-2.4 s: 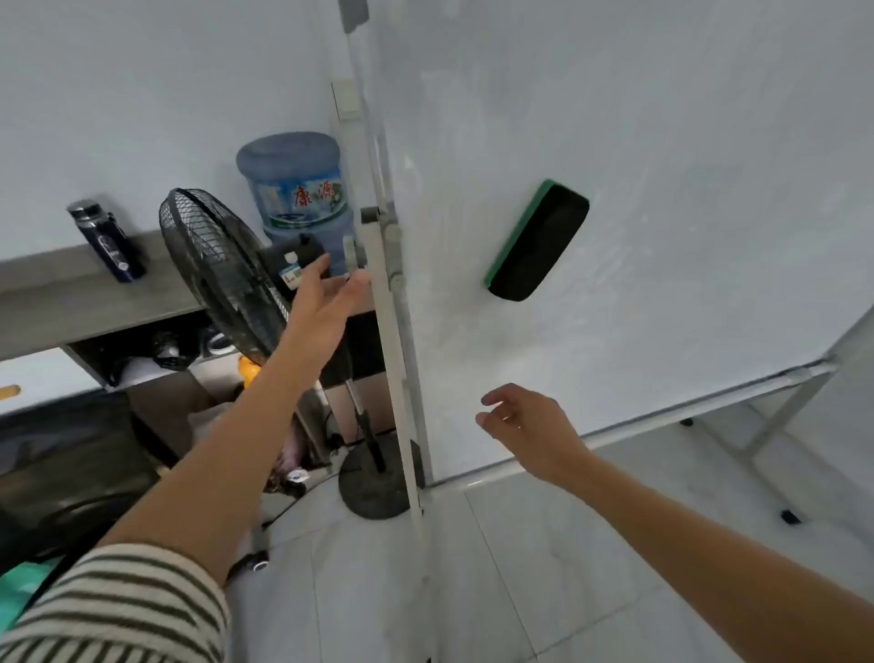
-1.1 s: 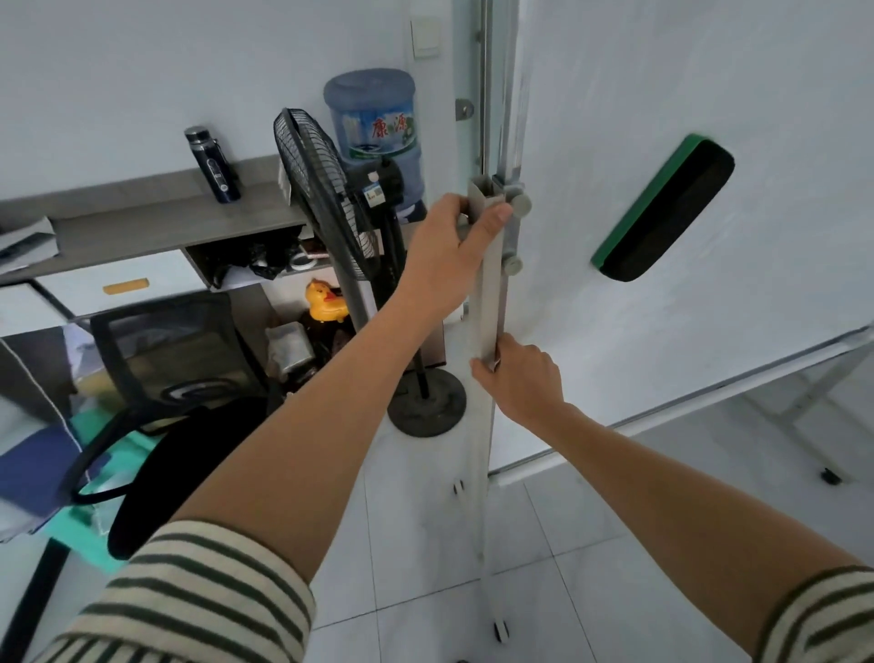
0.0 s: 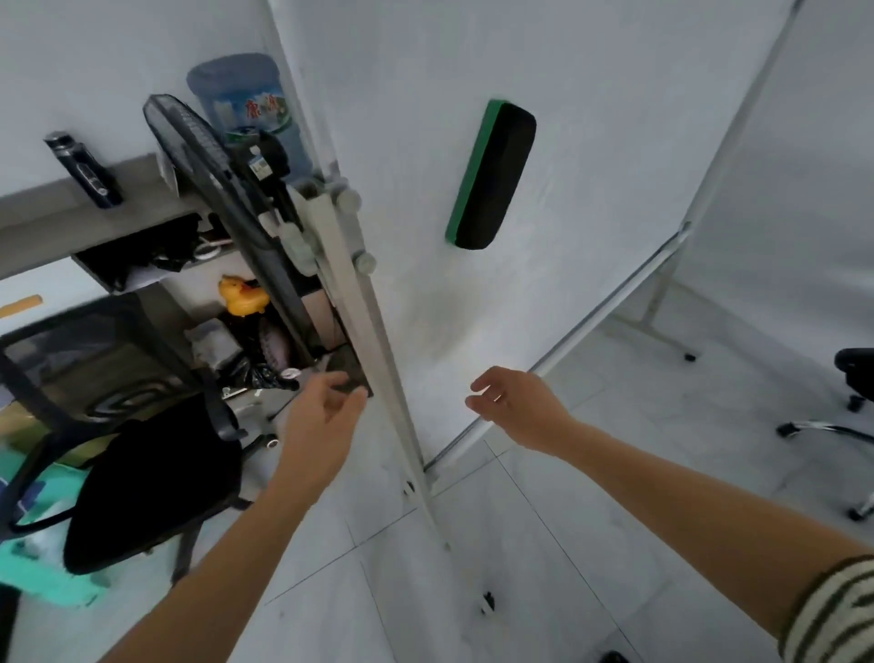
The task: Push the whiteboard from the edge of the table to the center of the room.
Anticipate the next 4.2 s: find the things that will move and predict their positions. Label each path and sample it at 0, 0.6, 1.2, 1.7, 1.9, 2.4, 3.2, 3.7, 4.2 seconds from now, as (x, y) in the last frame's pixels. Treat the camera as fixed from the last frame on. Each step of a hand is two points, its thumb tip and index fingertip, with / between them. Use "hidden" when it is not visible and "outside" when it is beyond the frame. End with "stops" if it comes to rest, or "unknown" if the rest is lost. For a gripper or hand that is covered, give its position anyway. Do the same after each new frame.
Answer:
wheeled whiteboard: (546, 178) (546, 178) (546, 178) (546, 178) (546, 178) outside outside outside (676, 16)
left hand: (361, 386)/(355, 377) (653, 398)/(659, 399) (760, 208)/(764, 211) (805, 108)/(815, 102) (822, 53)/(815, 53) outside (787, 13)/(791, 5) (740, 38)/(733, 37) (670, 51)/(665, 52)
right hand: (467, 397)/(472, 392) (843, 457)/(841, 457) outside outside (847, 114)/(844, 115) (766, 82)/(747, 69) (760, 101)/(731, 103) (723, 127)/(685, 139) (654, 167)/(617, 175)

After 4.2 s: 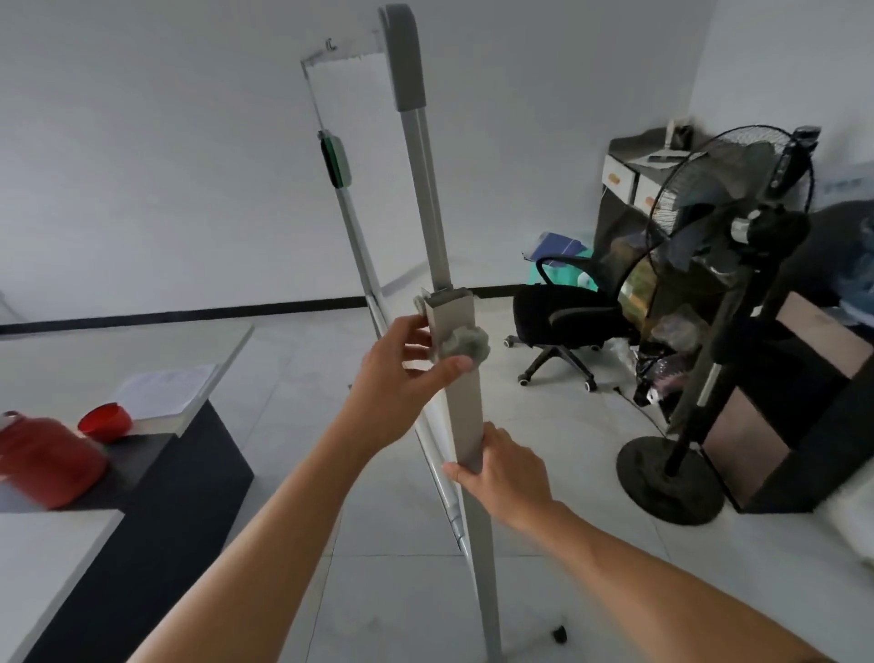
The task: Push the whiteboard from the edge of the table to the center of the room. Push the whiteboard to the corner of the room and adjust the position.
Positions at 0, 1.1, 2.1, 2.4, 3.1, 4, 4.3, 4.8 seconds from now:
wheeled whiteboard: (389, 239) (372, 192) (371, 193) (448, 236) (448, 236) (448, 236) (448, 236) (324, 161)
left hand: (470, 358)/(444, 320) (431, 180)/(414, 177) (406, 180)/(399, 176) (324, 268)/(324, 269) (263, 257)/(262, 260) (230, 204)/(231, 205) (255, 175)/(257, 175) (273, 156)/(280, 154)
right hand: (442, 459)/(476, 437) (422, 256)/(435, 250) (428, 255)/(442, 260) (392, 284)/(395, 286) (330, 244)/(330, 244) (275, 208)/(275, 208) (276, 196)/(282, 199) (274, 190)/(283, 188)

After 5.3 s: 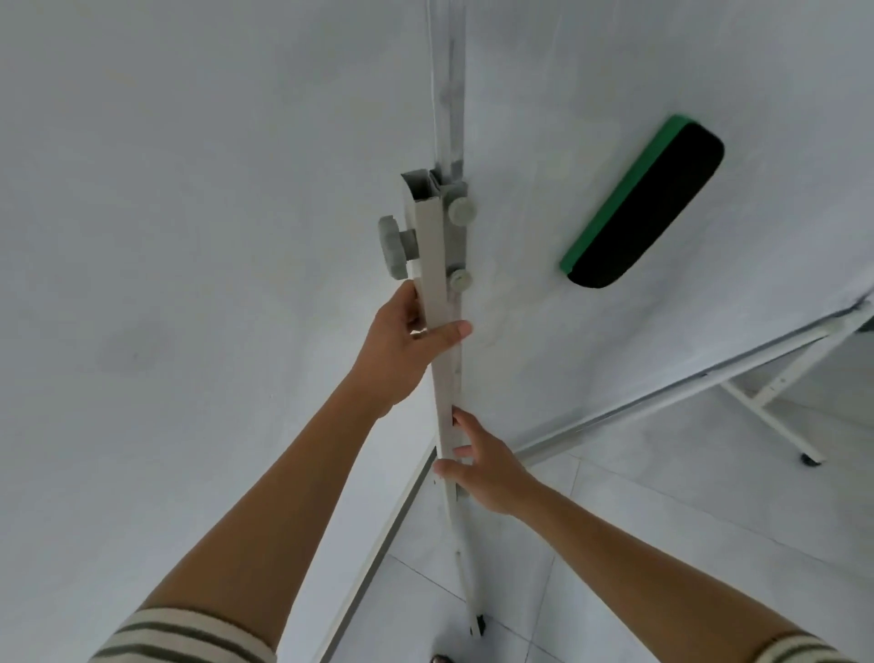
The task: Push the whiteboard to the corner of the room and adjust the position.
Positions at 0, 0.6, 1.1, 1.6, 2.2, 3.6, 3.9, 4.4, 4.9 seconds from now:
wheeled whiteboard: (655, 205) (633, 450) hidden hidden (442, 319) stops
left hand: (468, 324)/(453, 295) outside/(306, 603) unknown
right hand: (429, 462)/(445, 405) outside outside unknown

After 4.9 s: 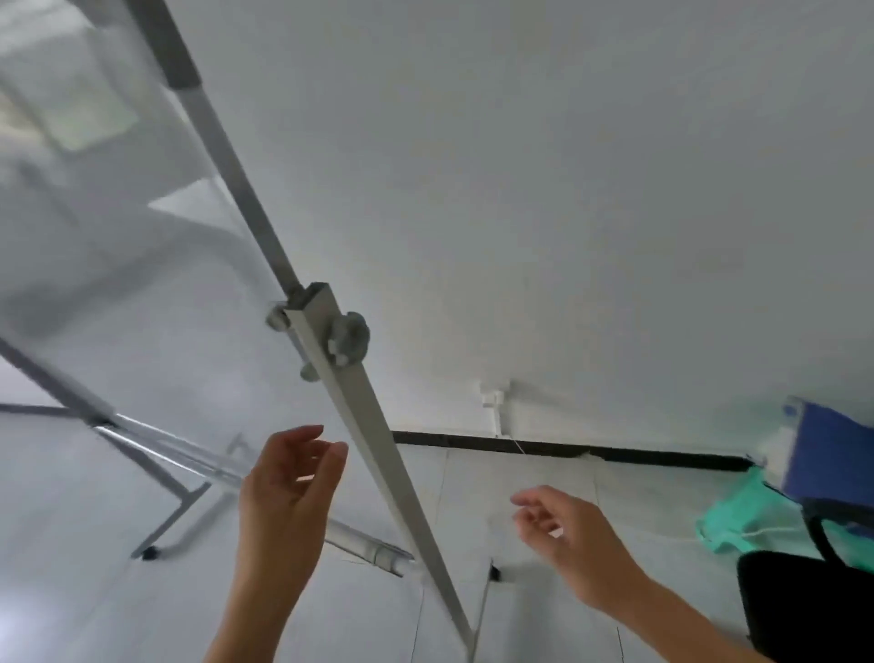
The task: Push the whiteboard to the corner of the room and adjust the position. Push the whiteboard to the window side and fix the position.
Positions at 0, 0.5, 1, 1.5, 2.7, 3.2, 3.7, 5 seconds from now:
wheeled whiteboard: (150, 301) (156, 234) (138, 226) (47, 219) outside outside outside outside
left hand: (348, 444)/(331, 431) (347, 296)/(287, 279) (280, 279)/(220, 245) (179, 243)/(115, 232) outside outside outside outside
right hand: (515, 524)/(508, 509) (350, 466)/(347, 421) (294, 406)/(289, 378) (204, 349)/(214, 336) outside outside outside outside

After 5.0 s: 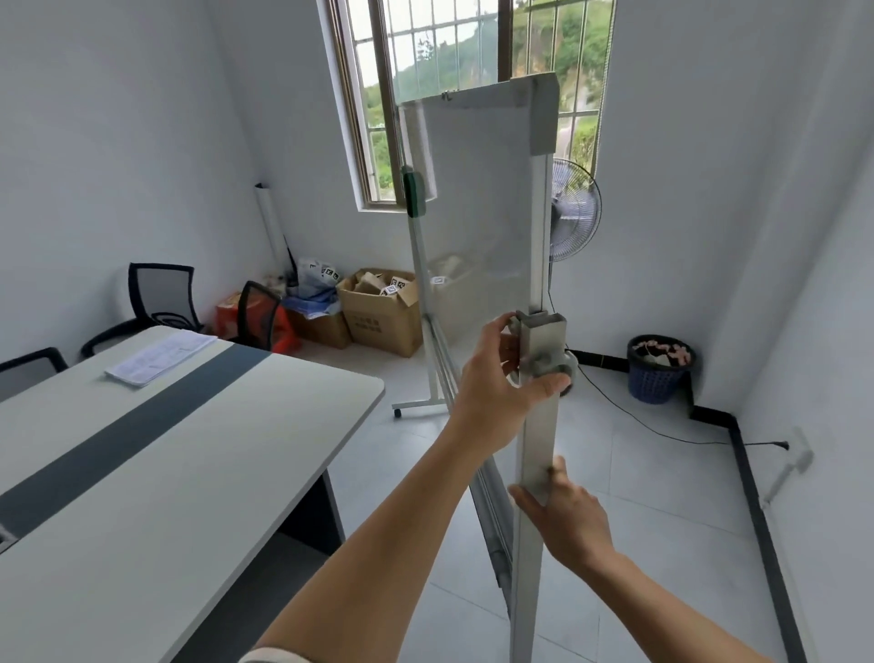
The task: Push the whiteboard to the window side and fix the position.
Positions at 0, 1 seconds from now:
wheeled whiteboard: (481, 273) (460, 196)
left hand: (568, 379)/(526, 319) (506, 238)/(490, 215)
right hand: (511, 482)/(543, 466) (487, 316)/(502, 314)

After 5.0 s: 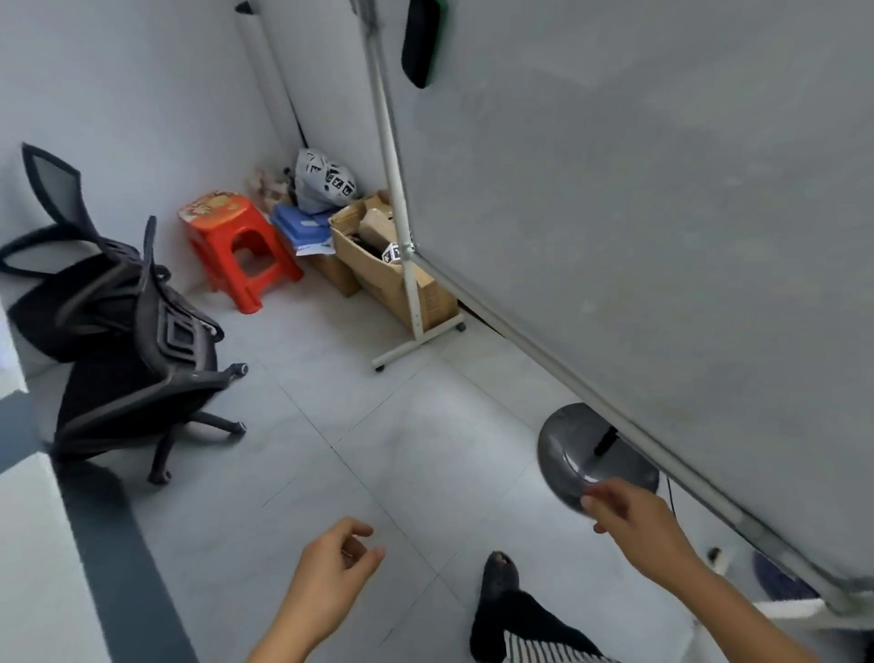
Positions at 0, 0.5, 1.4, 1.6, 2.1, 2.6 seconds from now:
wheeled whiteboard: (655, 219) (655, 219) (655, 219) (456, 46) (387, 38) (353, 35)
left hand: (382, 558)/(375, 548) (324, 325)/(318, 320) (359, 37)/(375, 40) (377, 61)/(392, 62) (321, 78)/(330, 70) (295, 93)/(307, 84)
right hand: (585, 504)/(585, 499) (458, 296)/(457, 295) (371, 135)/(384, 134) (367, 133)/(382, 134) (328, 141)/(338, 155) (302, 157)/(317, 166)

